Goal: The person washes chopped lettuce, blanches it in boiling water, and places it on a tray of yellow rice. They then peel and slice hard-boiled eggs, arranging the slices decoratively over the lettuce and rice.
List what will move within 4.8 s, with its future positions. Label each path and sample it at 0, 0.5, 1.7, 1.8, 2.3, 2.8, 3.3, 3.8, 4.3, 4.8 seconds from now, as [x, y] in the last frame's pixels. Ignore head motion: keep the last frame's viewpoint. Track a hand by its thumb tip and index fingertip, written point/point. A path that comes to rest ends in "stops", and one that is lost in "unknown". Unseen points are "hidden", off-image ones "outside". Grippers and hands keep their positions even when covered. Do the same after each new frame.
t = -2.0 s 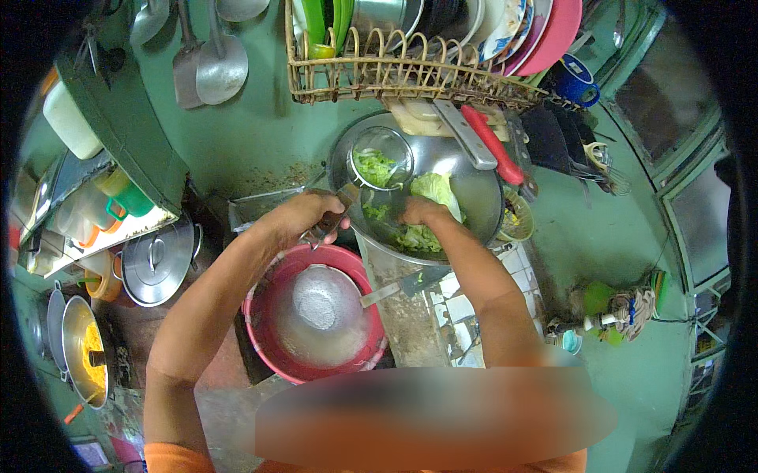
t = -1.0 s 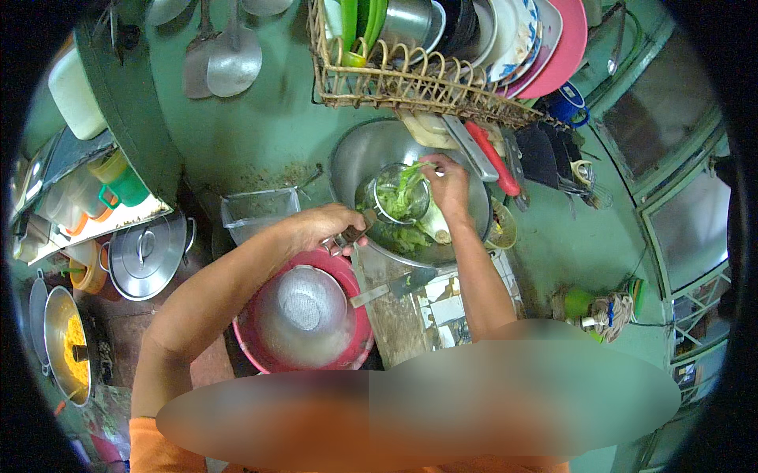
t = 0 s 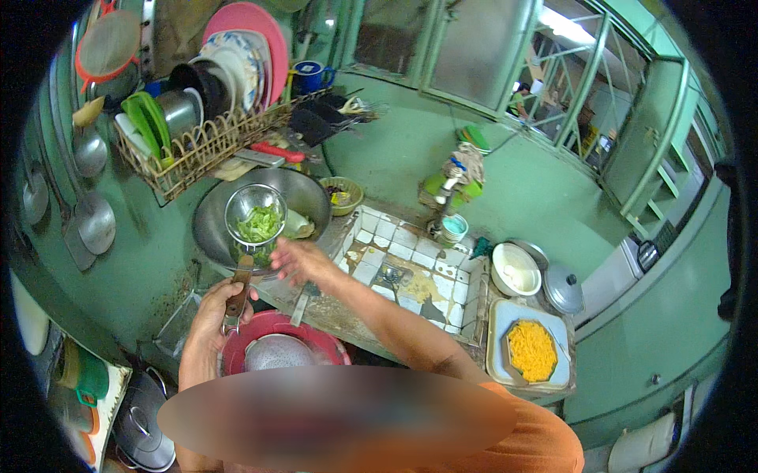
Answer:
small mesh strainer with wooden handle: [255, 219] [277, 226] hidden hidden hidden hidden hidden hidden hidden hidden
portion of chopped lettuce: [258, 225] [285, 231] hidden hidden hidden hidden hidden hidden hidden hidden
left hand: [237, 282]/[247, 285] [293, 390]/[289, 362] outside outside unknown
right hand: [281, 238]/[274, 258] [274, 268]/[280, 279] unknown

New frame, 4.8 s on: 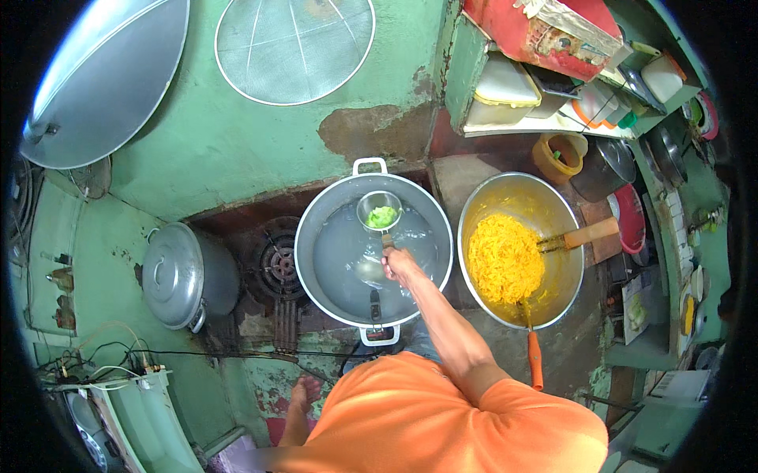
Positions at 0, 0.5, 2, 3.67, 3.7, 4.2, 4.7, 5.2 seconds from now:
small mesh strainer with wooden handle: [379, 213] [376, 216] [397, 227] [389, 231] [389, 230] [388, 226] [379, 225] [393, 223]
portion of chopped lettuce: [381, 216] [380, 221] [392, 226] [392, 236] [392, 236] [392, 233] [382, 229] [392, 228]
left hand: [301, 374]/[312, 375] [307, 382]/[314, 382] [305, 390]/[314, 392] [330, 343]/[334, 346] [331, 343]/[335, 346] [329, 344]/[333, 347] [311, 368]/[315, 372] outside/[322, 471]
right hand: [387, 253]/[387, 256] [391, 257]/[390, 265] [403, 261]/[402, 266] [391, 264]/[389, 277] [391, 265]/[390, 277] [391, 265]/[391, 280] [391, 270]/[393, 280] [408, 258]/[409, 268]

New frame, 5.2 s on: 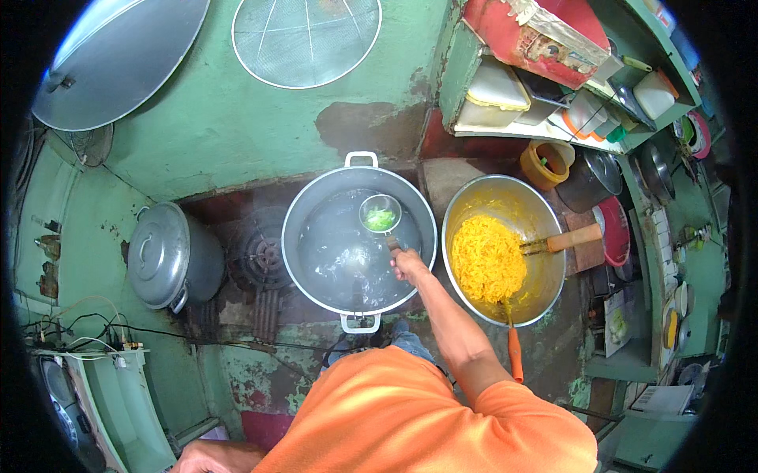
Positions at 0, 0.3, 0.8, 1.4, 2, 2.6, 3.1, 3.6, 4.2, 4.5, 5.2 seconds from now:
small mesh strainer with wooden handle: [380, 215] [386, 214] [378, 211] [378, 218] [373, 211] [376, 217] [377, 221] [375, 219] [376, 217] [376, 218] [389, 228]
left hand: [292, 465]/[295, 459] [288, 466]/[289, 460] [276, 357]/[277, 358] [272, 364]/[276, 363] [300, 391]/[301, 390] [296, 369]/[299, 368] [302, 381]/[303, 380] [293, 376]/[296, 377] [299, 378]/[302, 377] stops
right hand: [392, 251]/[392, 260] [390, 251]/[390, 258] [388, 260]/[388, 264] [390, 254]/[390, 265] [388, 255]/[387, 259] [380, 257]/[380, 264] [381, 256]/[380, 266] [380, 259]/[377, 270] [391, 261]/[390, 267] [391, 262]/[392, 265] [413, 268]/[413, 279]

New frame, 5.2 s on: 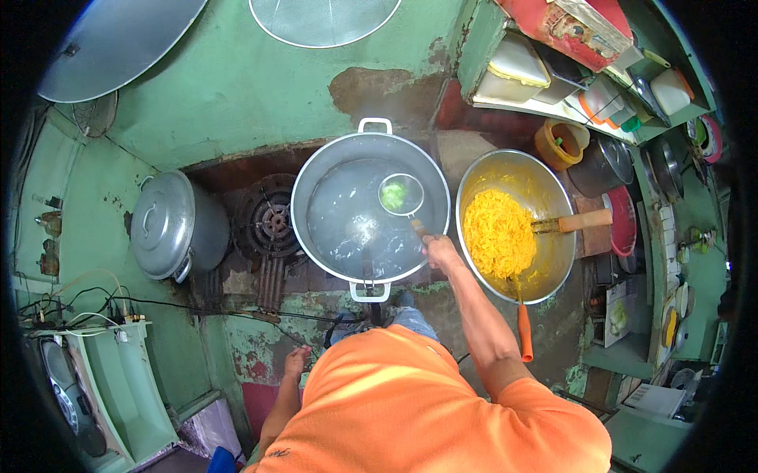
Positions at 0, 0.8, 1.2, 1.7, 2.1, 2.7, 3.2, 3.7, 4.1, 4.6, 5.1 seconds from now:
small mesh strainer with wooden handle: [402, 196] [410, 214] [411, 214] [403, 199] [412, 210] stops
portion of chopped lettuce: [394, 195] [411, 218] [409, 220] [403, 205] [413, 215] stops
left hand: [302, 345]/[307, 347] [301, 330]/[306, 333] [299, 338]/[305, 340] [301, 335]/[306, 337] [312, 335]/[316, 339] [329, 330]/[332, 336] [310, 360]/[316, 364] [306, 360]/[311, 362] [318, 349]/[323, 351] [321, 340]/[326, 344] [324, 343]/[329, 347]
right hand: [424, 238]/[423, 249] [437, 255]/[441, 263] [429, 248]/[430, 261] [420, 245]/[419, 250] [434, 255]/[434, 263] [434, 253]/[434, 263] [434, 247]/[434, 263] [428, 253]/[429, 264] [433, 254]/[434, 262] stops

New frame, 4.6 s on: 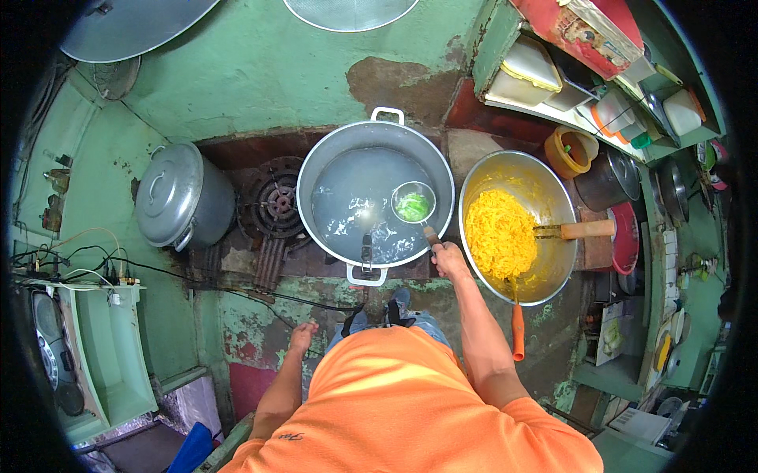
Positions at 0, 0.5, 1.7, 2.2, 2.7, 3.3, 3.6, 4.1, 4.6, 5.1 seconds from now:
small mesh strainer with wooden handle: [413, 203] [414, 205] [416, 193] [432, 58] [383, 179] [525, 200] [534, 202] [512, 228] [657, 221] [686, 321]
portion of chopped lettuce: [412, 207] [412, 208] [413, 198] [420, 60] [381, 191] [517, 203] [528, 208] [536, 255] [666, 238] [680, 323]
left hand: [313, 323]/[318, 328] [315, 327]/[320, 331] [306, 328]/[310, 332] [300, 328]/[303, 333] [295, 342]/[300, 347] [319, 314]/[319, 321] [338, 296]/[336, 301] [442, 308]/[436, 315] [496, 311]/[490, 316] [557, 283]/[551, 286]
right hand: [435, 245]/[435, 253] [436, 245]/[436, 255] [435, 243]/[435, 252] [469, 172]/[465, 184] [391, 222]/[390, 237] [527, 275]/[523, 291] [535, 277]/[531, 293] [532, 307]/[526, 313] [646, 295]/[645, 296] [675, 330]/[675, 332]

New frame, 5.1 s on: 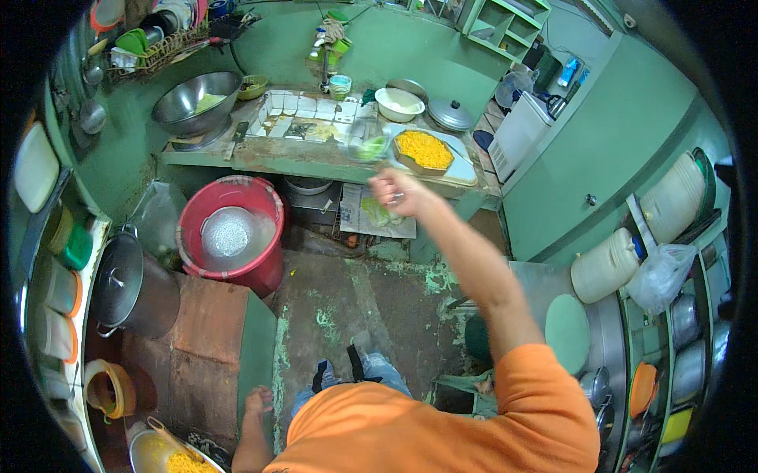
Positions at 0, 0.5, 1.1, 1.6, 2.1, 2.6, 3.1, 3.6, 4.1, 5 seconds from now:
small mesh strainer with wooden handle: [366, 142] [452, 129] [447, 125] [374, 98] [191, 102] [183, 116] stops
portion of chopped lettuce: [372, 148] [403, 146] [427, 145] stops
aluminum lid with black knob: [451, 115] [451, 115] [451, 115] [451, 115] [451, 115] [451, 115] [451, 115] [449, 123] [456, 98] [457, 97]
left hand: [261, 387]/[266, 388] [281, 364]/[286, 369] [291, 290]/[295, 297] [284, 276]/[285, 285] [263, 280]/[260, 280] [263, 270]/[272, 268] [266, 233]/[268, 245] [310, 231]/[316, 244] [316, 218]/[324, 228] [316, 220]/[321, 231]
right hand: [375, 177]/[379, 178] [449, 173]/[456, 179] [452, 180]/[460, 179] [393, 146]/[391, 149] [224, 96]/[229, 101] [253, 105]/[252, 104] [431, 116]/[428, 119] [460, 139]/[457, 144] [476, 98]/[474, 99] [398, 113]/[396, 108]

